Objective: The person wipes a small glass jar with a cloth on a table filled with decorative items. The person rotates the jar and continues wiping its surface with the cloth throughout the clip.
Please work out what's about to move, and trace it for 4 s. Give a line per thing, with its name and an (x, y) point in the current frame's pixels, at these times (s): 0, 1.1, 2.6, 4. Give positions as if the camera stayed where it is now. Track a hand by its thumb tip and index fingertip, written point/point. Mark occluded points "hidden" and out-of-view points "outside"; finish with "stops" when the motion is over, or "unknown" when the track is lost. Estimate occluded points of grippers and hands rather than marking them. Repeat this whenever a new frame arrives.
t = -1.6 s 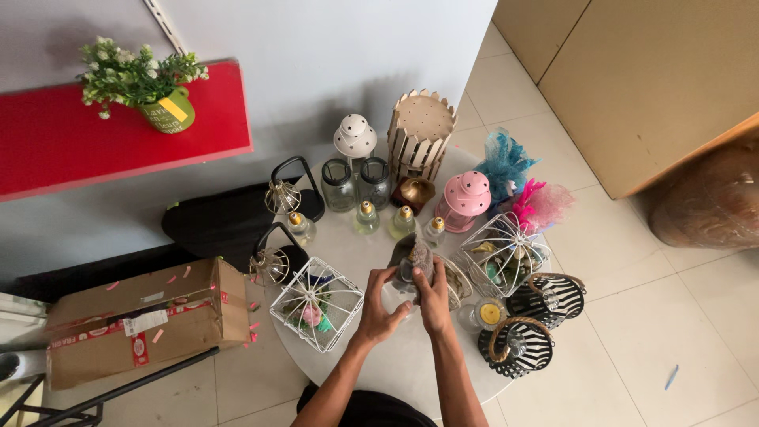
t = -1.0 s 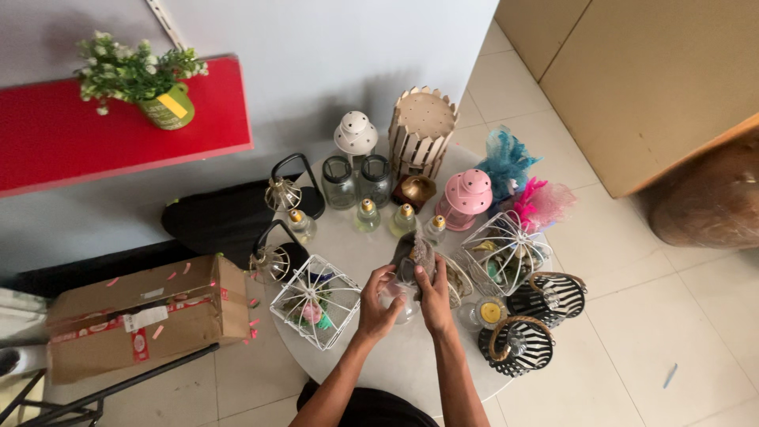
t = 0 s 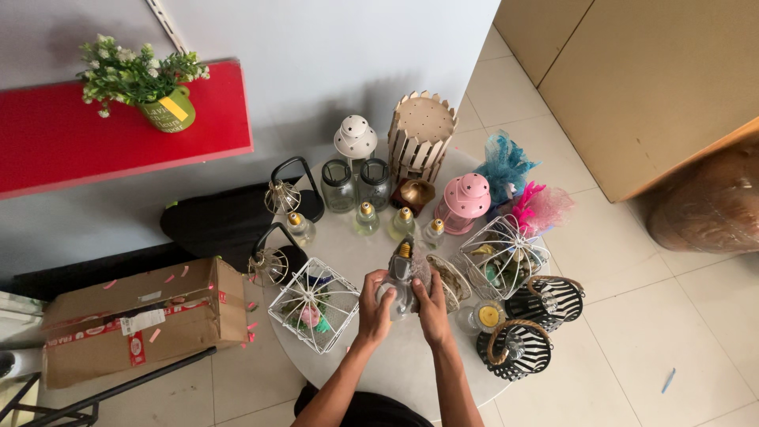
bulb-shaped clear glass jar with gold cap: (397, 285) (390, 276) (393, 274) (390, 268)
left hand: (393, 290)/(387, 273) (379, 278)/(388, 268) (398, 292)/(381, 257) (393, 280)/(377, 252)
right hand: (416, 280)/(417, 266) (408, 281)/(411, 267) (411, 269)/(418, 248) (410, 272)/(412, 255)

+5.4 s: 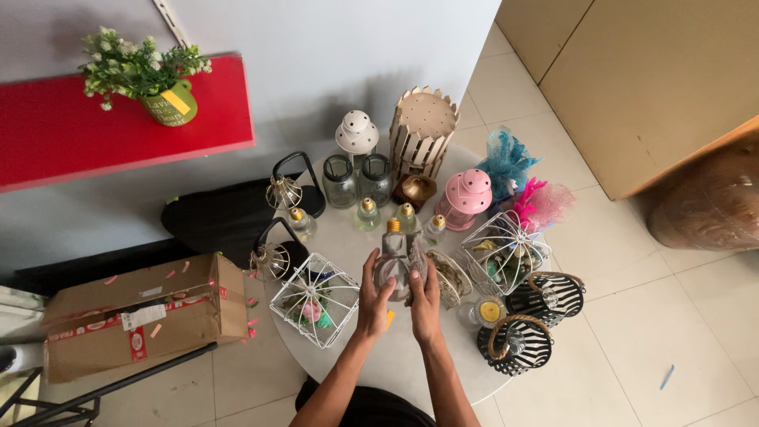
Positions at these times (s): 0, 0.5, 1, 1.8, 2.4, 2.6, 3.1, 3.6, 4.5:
left hand: (393, 280)/(378, 250) (390, 280)/(380, 249) (408, 294)/(384, 250) (388, 294)/(387, 253) (397, 288)/(389, 252) stops
right hand: (414, 271)/(416, 254) (402, 277)/(410, 252) (411, 275)/(408, 256) (412, 287)/(413, 270) (418, 289)/(417, 271) (417, 282)/(420, 261) (413, 280)/(416, 261) stops

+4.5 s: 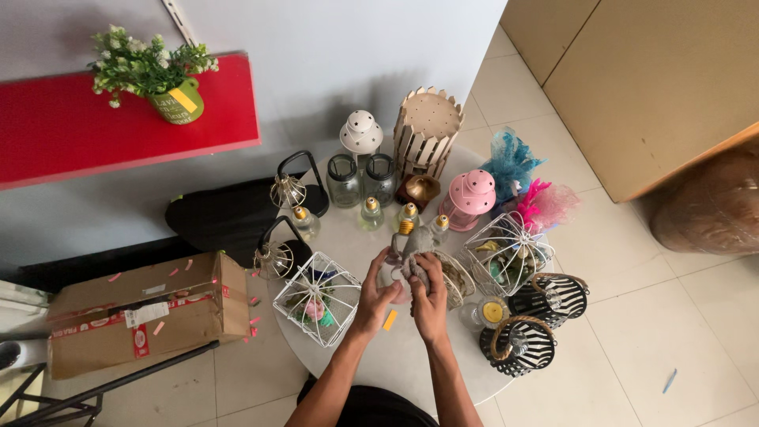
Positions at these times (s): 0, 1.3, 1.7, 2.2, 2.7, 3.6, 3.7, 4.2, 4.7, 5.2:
bulb-shaped clear glass jar with gold cap: (397, 269) (402, 270) (406, 274) (401, 270) (409, 289) (411, 297) stops
grey cleaning cloth: (417, 251) (424, 259) (429, 261) (426, 260) (432, 260) (445, 268) (445, 267) (448, 266) (447, 261) (449, 269)
left hand: (398, 283)/(389, 248) (402, 284)/(393, 249) (403, 288)/(397, 253) (403, 287)/(392, 250) (400, 299)/(407, 264) (396, 299)/(411, 278) (395, 298)/(412, 280) (403, 305)/(415, 283) (403, 298)/(410, 269) (407, 303)/(416, 274)
right hand: (416, 280)/(414, 259) (424, 278)/(433, 255) (428, 275)/(435, 253) (424, 288)/(421, 266) (434, 278)/(442, 254) (450, 272)/(455, 254) (451, 273)/(455, 254) (461, 269)/(461, 254) (457, 269)/(452, 254) (459, 269)/(457, 258)

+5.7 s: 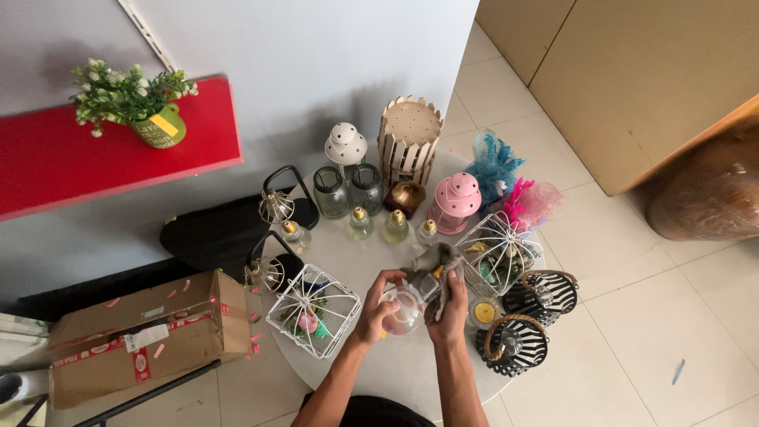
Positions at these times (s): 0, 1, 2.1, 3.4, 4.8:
left hand: (394, 308)/(404, 278) (403, 310)/(408, 271) (416, 318)/(400, 265) (401, 313)/(402, 267) (393, 310)/(399, 267)

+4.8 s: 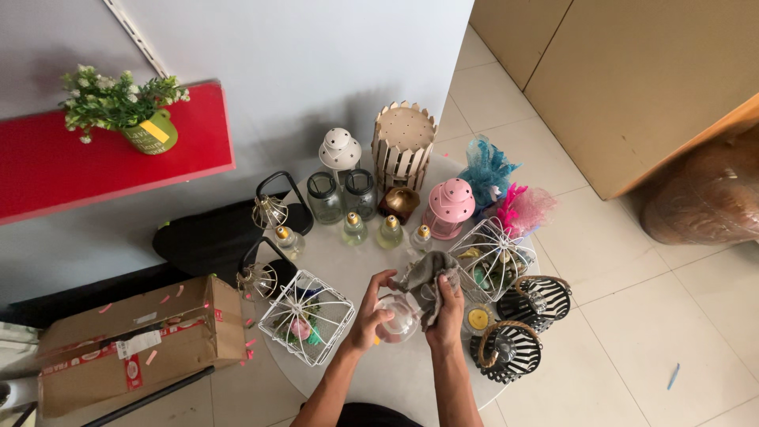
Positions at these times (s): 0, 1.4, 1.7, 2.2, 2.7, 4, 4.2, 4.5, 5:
bulb-shaped clear glass jar with gold cap: (400, 313) (395, 307) (390, 300) (387, 312) (388, 316) (396, 310) (396, 310) (399, 307) (412, 304)
grey cleaning cloth: (428, 278) (415, 275) (411, 273) (415, 277) (422, 283) (425, 276) (423, 275) (422, 276) (436, 281)
left hand: (388, 315)/(394, 272) (403, 314)/(375, 267) (400, 311)/(369, 267) (397, 320)/(377, 272) (372, 293)/(398, 283) (382, 317)/(382, 276) (384, 314)/(380, 272) (404, 313)/(383, 272) (424, 316)/(399, 273)
right hand: (444, 277)/(437, 265) (427, 279)/(427, 261) (408, 284)/(420, 262) (404, 287)/(429, 268) (415, 287)/(416, 270) (442, 271)/(428, 265) (434, 272)/(422, 265) (426, 279)/(421, 266) (433, 289)/(435, 272)

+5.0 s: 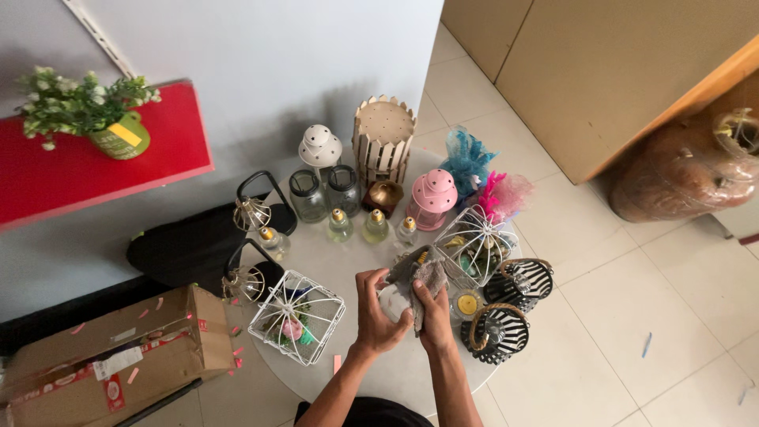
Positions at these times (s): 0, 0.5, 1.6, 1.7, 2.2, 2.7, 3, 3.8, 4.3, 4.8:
bulb-shaped clear glass jar with gold cap: (398, 298) (421, 296) (451, 319) (451, 318) (445, 315) (446, 315) (451, 315) (450, 317) (451, 321) (444, 324)
grey cleaning cloth: (421, 274) (445, 288) (482, 298) (485, 299) (493, 293) (477, 286) (483, 287) (480, 287) (484, 294) (491, 299)
left hand: (411, 308)/(384, 268) (434, 307)/(407, 273) (450, 312)/(451, 290) (452, 310)/(451, 288) (436, 301)/(447, 288) (439, 299)/(437, 270) (451, 310)/(444, 273) (452, 311)/(441, 273) (455, 324)/(444, 280) (437, 314)/(438, 288)
right hand: (418, 281)/(419, 265) (440, 295)/(443, 276) (483, 299)/(485, 288) (485, 297)/(483, 287) (494, 290)/(489, 279) (474, 294)/(474, 278) (478, 295)/(481, 277) (477, 297)/(473, 280) (481, 299)/(480, 286) (489, 295)/(480, 288)

